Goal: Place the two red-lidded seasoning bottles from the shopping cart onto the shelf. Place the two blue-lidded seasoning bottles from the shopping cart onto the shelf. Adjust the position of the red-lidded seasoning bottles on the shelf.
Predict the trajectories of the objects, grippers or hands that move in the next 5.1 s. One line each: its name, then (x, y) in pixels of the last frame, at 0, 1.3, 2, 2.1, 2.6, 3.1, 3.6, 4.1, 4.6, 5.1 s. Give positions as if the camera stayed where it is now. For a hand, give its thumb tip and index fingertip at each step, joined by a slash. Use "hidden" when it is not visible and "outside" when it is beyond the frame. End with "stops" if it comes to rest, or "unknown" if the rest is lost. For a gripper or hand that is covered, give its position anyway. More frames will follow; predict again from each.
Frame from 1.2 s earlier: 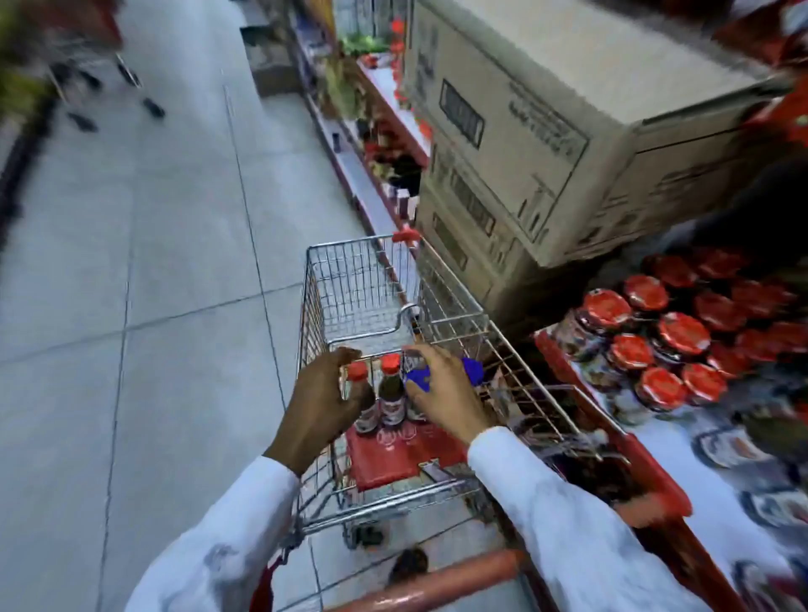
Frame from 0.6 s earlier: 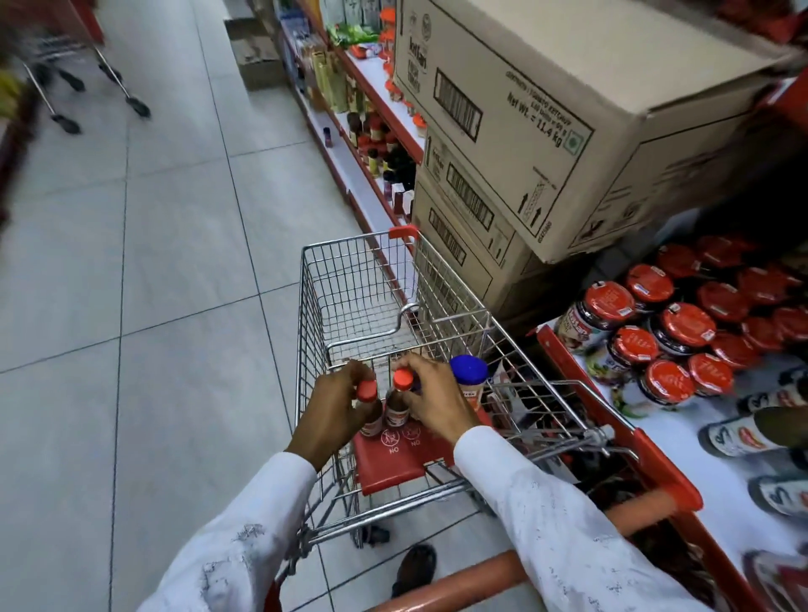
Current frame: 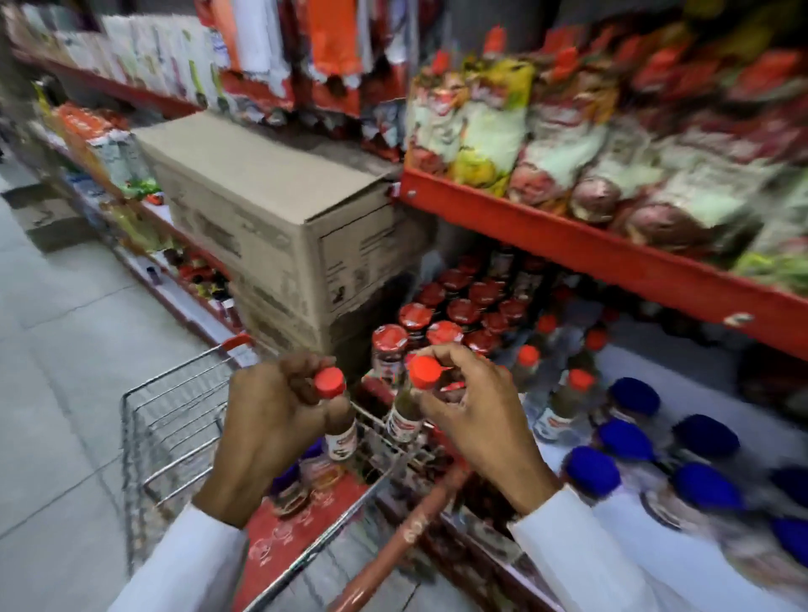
red-capped seasoning bottle: (336, 415) (505, 401) stops
red-capped seasoning bottle: (412, 400) (554, 425) stops
blue-lidded jar with dark contents: (287, 487) (287, 487) (286, 482) (287, 482) (285, 486) (384, 445) (682, 526) (702, 543) stops
blue-lidded jar with tan contents: (319, 464) (319, 464) (318, 453) (320, 453) (325, 454) (472, 433) outside (783, 591) (780, 586) (780, 586)
left hand: (347, 409)/(340, 371) (513, 382)/(492, 358) (288, 489)/(258, 464) (290, 486)/(264, 464) (297, 488)/(270, 468) (410, 466)/(390, 423) (743, 573)/(715, 507) (753, 580)/(737, 532) (703, 526)/(699, 489) (509, 403)/(503, 385)
right hand: (416, 393)/(417, 359) (549, 406)/(563, 381) (330, 457)/(329, 432) (322, 460)/(320, 428) (318, 470)/(319, 433) (478, 459)/(488, 407) outside (791, 611)/outside (763, 569)/(790, 538) (569, 424)/(583, 406)

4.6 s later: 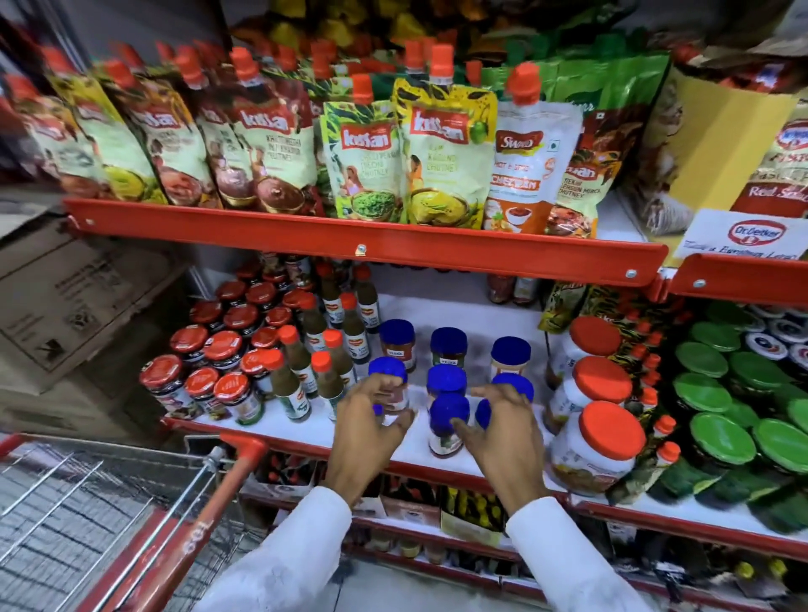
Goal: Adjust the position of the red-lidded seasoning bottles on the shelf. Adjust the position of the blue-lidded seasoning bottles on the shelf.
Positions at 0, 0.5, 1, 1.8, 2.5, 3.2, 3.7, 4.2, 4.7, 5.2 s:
red-capped seasoning bottle: (331, 385) (331, 385) (328, 390) (321, 397) stops
left hand: (412, 411)/(403, 385) (262, 383)/(249, 370) (282, 377)/(273, 370) (285, 384)/(276, 378) (287, 392)/(281, 384) (296, 389)/(305, 367) (443, 439)/(436, 408) (416, 439)/(440, 406) (410, 441)/(437, 403) (472, 426)/(479, 396)
right hand: (458, 421)/(470, 391) (312, 379)/(321, 359) (315, 379)/(320, 364) (303, 387)/(311, 373) (310, 393)/(309, 374) (397, 420)/(400, 389) (480, 422)/(464, 392) (450, 435)/(457, 414) (447, 437)/(452, 415) (498, 446)/(509, 406)

